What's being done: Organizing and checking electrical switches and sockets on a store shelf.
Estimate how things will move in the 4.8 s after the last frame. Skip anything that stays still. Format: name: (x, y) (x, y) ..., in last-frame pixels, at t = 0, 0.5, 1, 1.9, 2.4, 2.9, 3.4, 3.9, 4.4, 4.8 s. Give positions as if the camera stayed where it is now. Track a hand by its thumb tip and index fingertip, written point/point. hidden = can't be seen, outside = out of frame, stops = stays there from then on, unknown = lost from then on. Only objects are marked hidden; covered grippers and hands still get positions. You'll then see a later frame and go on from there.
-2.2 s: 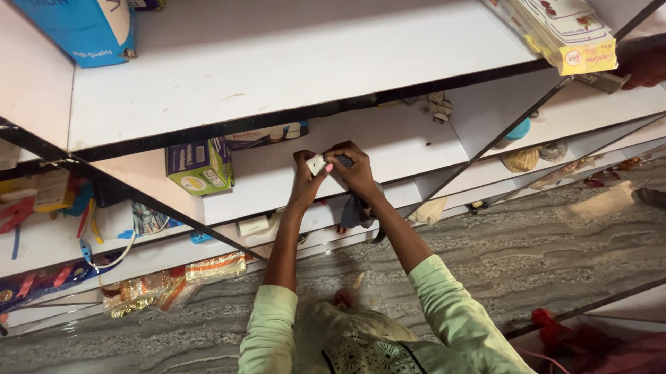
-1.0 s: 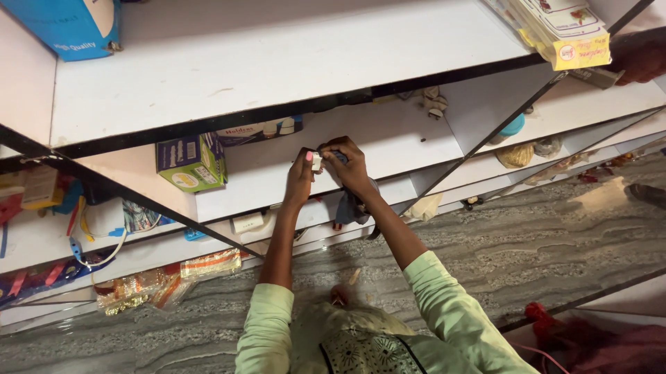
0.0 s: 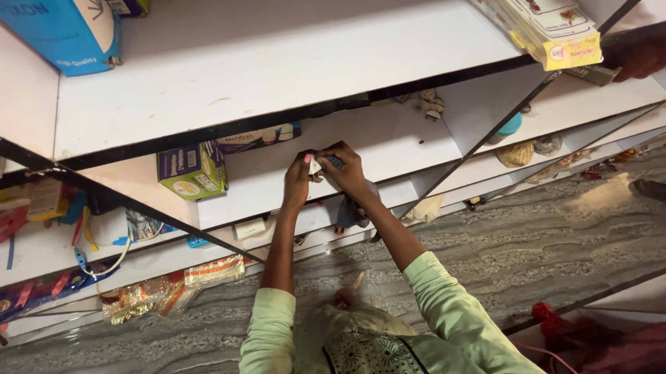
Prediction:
left hand: (308, 155)/(318, 157) (309, 155)/(315, 155) (308, 155)/(313, 158) (315, 160)/(314, 149) (315, 158)/(316, 150) (318, 163)/(319, 155) (309, 158)/(310, 151) (313, 161)/(305, 154) stops

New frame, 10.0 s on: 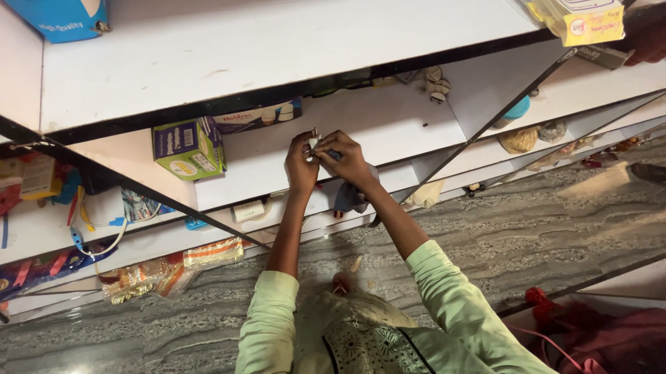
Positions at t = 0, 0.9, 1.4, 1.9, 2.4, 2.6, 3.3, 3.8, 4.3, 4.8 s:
left hand: (319, 151)/(312, 133) (323, 153)/(312, 134) (324, 155)/(315, 132) (324, 152)/(311, 127) (325, 154)/(312, 125) (325, 153)/(309, 123) (324, 152)/(318, 122) stops
right hand: (320, 148)/(320, 142) (322, 149)/(321, 140) (322, 147)/(321, 139) (322, 147)/(322, 140) (323, 144)/(322, 136) (322, 145)/(321, 139) (325, 144)/(325, 138) (322, 150)/(322, 142) (329, 139)/(329, 131) (332, 139)/(335, 135)

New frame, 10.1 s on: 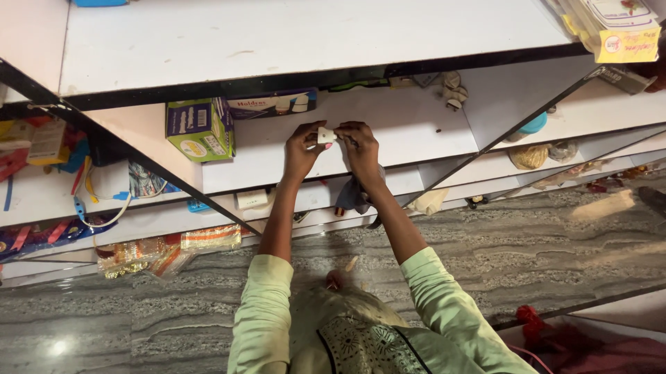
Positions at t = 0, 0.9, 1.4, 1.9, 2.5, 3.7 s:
white plug adapter: (326, 135) (324, 132) (326, 134) (320, 134) (319, 132) (356, 245)
dark grey cloth: (354, 191) (354, 192) (352, 192) (353, 192) (353, 190) (375, 243)
left hand: (331, 144)/(326, 121) (331, 141)/(323, 120) (331, 144)/(326, 123) (329, 142)/(315, 126) (329, 139)/(315, 125) (352, 240)/(350, 239)
right hand: (343, 136)/(337, 128) (342, 138)/(335, 131) (343, 134)/(339, 127) (336, 139)/(336, 133) (341, 138)/(341, 132) (356, 253)/(359, 239)

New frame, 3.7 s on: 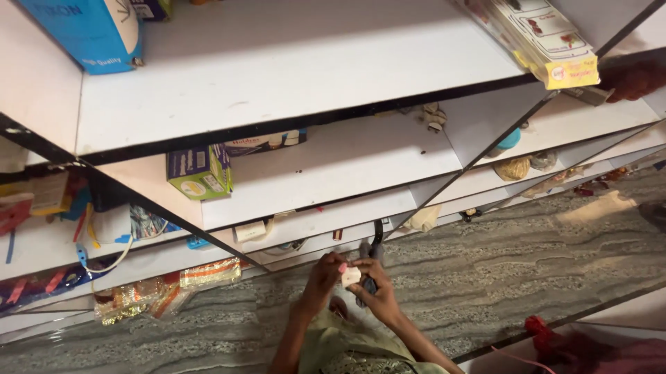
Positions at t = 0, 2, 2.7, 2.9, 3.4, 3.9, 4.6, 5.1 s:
dark grey cloth: (368, 272) (309, 263) (340, 290) (363, 289) (389, 307) (400, 317) (401, 304) (383, 306)
left hand: (345, 271)/(344, 270) (315, 275)/(314, 277) (339, 301)/(339, 297) (352, 306)/(352, 296) (341, 275)/(335, 258) (347, 181)/(341, 168) (355, 172)/(355, 165) (349, 172)/(352, 170)

